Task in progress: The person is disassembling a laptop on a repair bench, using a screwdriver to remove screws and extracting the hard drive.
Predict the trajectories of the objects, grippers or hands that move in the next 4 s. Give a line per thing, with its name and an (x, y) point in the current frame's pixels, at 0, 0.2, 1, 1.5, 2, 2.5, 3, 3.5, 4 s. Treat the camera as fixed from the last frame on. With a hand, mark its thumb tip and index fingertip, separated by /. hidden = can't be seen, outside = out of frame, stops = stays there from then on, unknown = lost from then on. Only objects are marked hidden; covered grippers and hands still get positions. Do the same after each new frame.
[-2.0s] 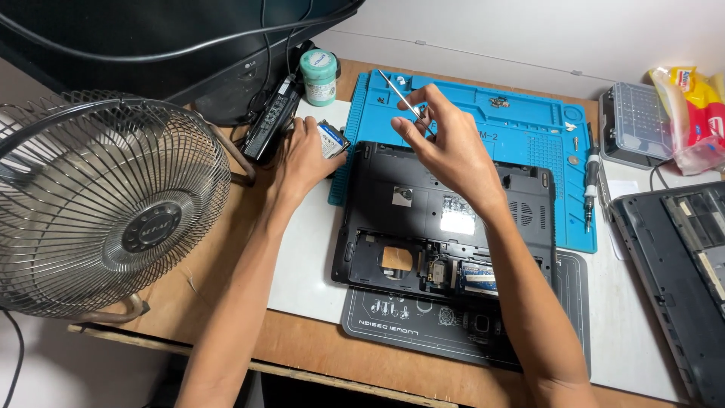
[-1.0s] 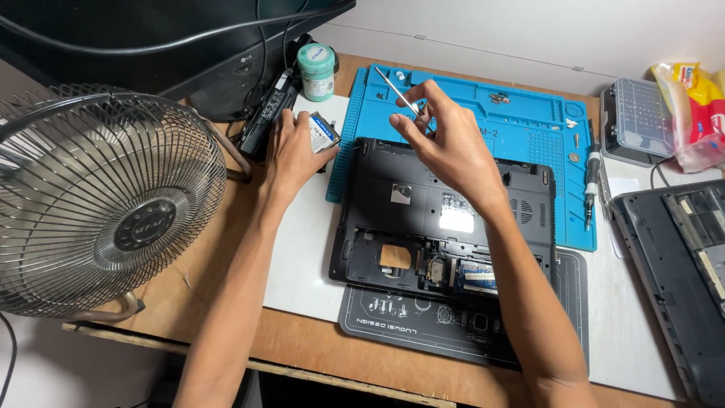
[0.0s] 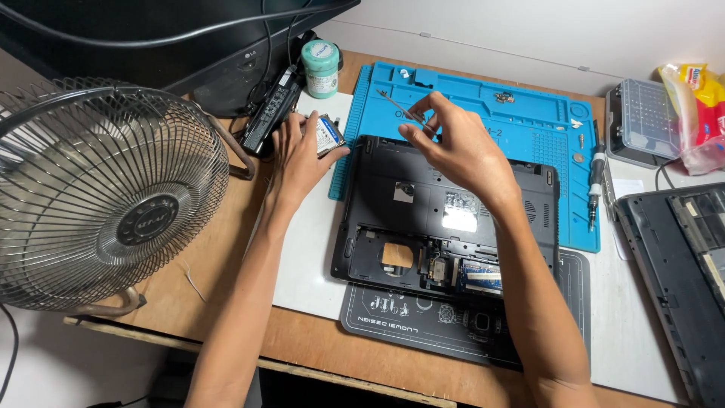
black-handled screwdriver: (417, 120) (420, 113) (425, 121) (417, 116) (493, 136) (480, 159) (470, 159) (481, 157) (477, 161)
left hand: (350, 148)/(315, 114) (348, 147)/(332, 127) (350, 186)/(355, 147) (349, 185)/(352, 150) (351, 171)/(354, 153) (358, 168)/(356, 152) stops
right hand: (408, 129)/(412, 112) (426, 133)/(419, 124) (436, 135)/(424, 126) (446, 136)/(428, 114) (486, 139)/(498, 113) (483, 155)/(523, 127) (468, 167)/(500, 137) (482, 149)/(521, 121) (477, 161)/(513, 130)

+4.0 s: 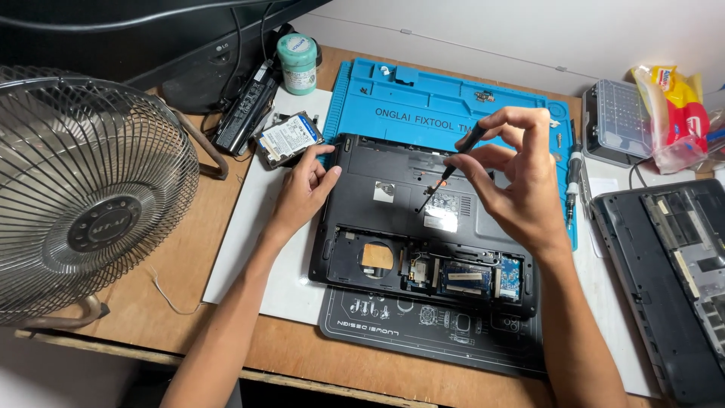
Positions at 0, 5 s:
black-handled screwdriver: (455, 161) (446, 180)
right hand: (455, 161)/(491, 129) (453, 176)/(472, 156)

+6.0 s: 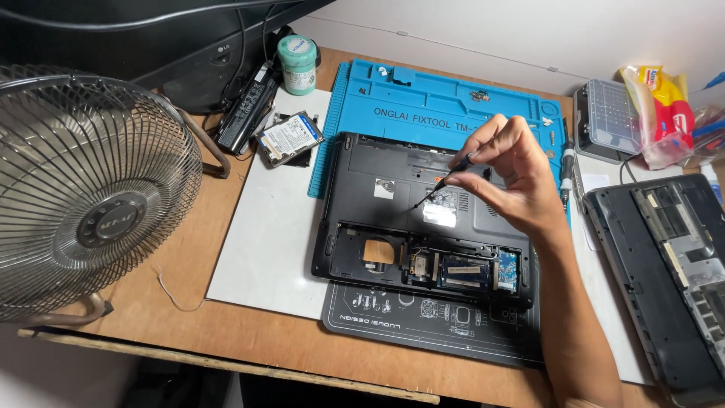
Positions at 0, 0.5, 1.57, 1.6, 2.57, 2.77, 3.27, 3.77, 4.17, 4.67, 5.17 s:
black-handled screwdriver: (447, 177) (448, 178) (445, 178) (444, 179) (450, 174) (459, 165) (442, 175) (446, 166) (450, 163) (458, 158) (473, 153)
tiny screw: hidden hidden hidden hidden hidden hidden (415, 206) (414, 206) (401, 204) (391, 198) hidden
left hand: outside (287, 393)/(283, 395) outside outside unknown
right hand: (453, 178)/(479, 157) (448, 183)/(470, 165) (454, 175)/(471, 158) (454, 174)/(470, 157) (462, 178)/(481, 167) (460, 178)/(481, 167) (447, 177)/(467, 152) (452, 170)/(471, 135) (462, 165)/(498, 127) (466, 153)/(512, 117) (477, 152)/(522, 117)

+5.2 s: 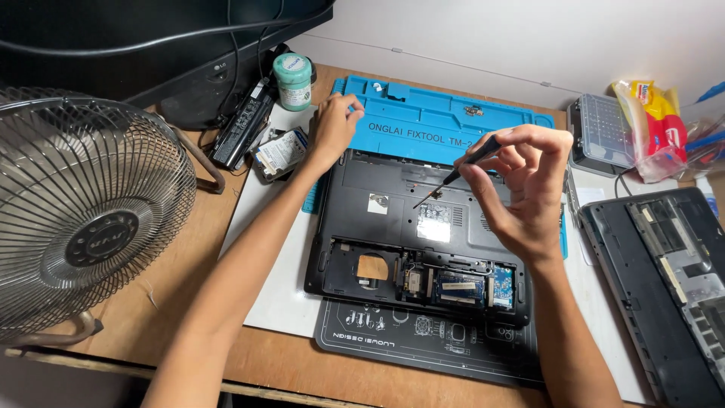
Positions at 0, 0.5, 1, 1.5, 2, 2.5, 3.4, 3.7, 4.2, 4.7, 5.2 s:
black-handled screwdriver: (461, 169) (459, 171) (458, 179) (449, 180) (439, 180) (435, 186) (431, 189) (430, 188) (432, 188) stops
gray metal optical drive: hidden hidden hidden hidden hidden hidden (314, 196) (310, 196) (303, 194) stops
left hand: (357, 113)/(360, 113) (347, 115)/(345, 103) (324, 189)/(326, 152) (322, 192)/(329, 154) (324, 194)/(328, 162) (323, 194)/(323, 165) (309, 188)/(303, 161) (307, 185)/(303, 156) (289, 181)/(283, 154) (301, 194)/(286, 135) (292, 192)/(282, 139)
right hand: (465, 167)/(508, 134) (461, 169)/(502, 136) (463, 171)/(494, 132) (453, 174)/(476, 136) (436, 181)/(423, 146) (432, 187)/(414, 153) (428, 192)/(408, 160) (429, 195)/(406, 162) (431, 193)/(408, 160) stops

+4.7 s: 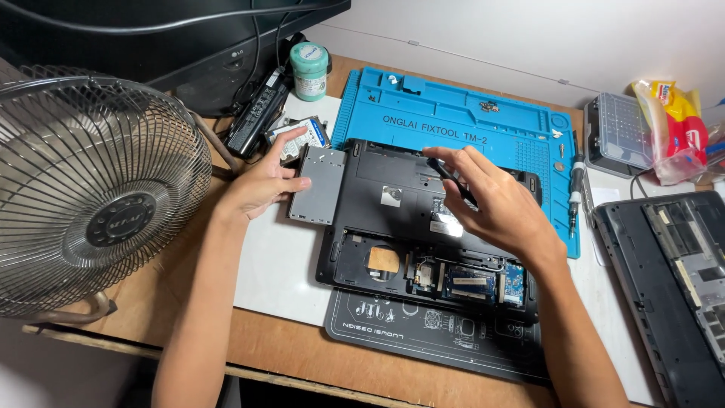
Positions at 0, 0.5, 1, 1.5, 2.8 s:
gray metal optical drive: (316, 186) (314, 184) (310, 184) (308, 184) (295, 174)
left hand: (316, 185)/(303, 125) (307, 183)/(299, 129) (299, 184)/(294, 132) (298, 182)/(298, 132) (272, 160)/(271, 127)

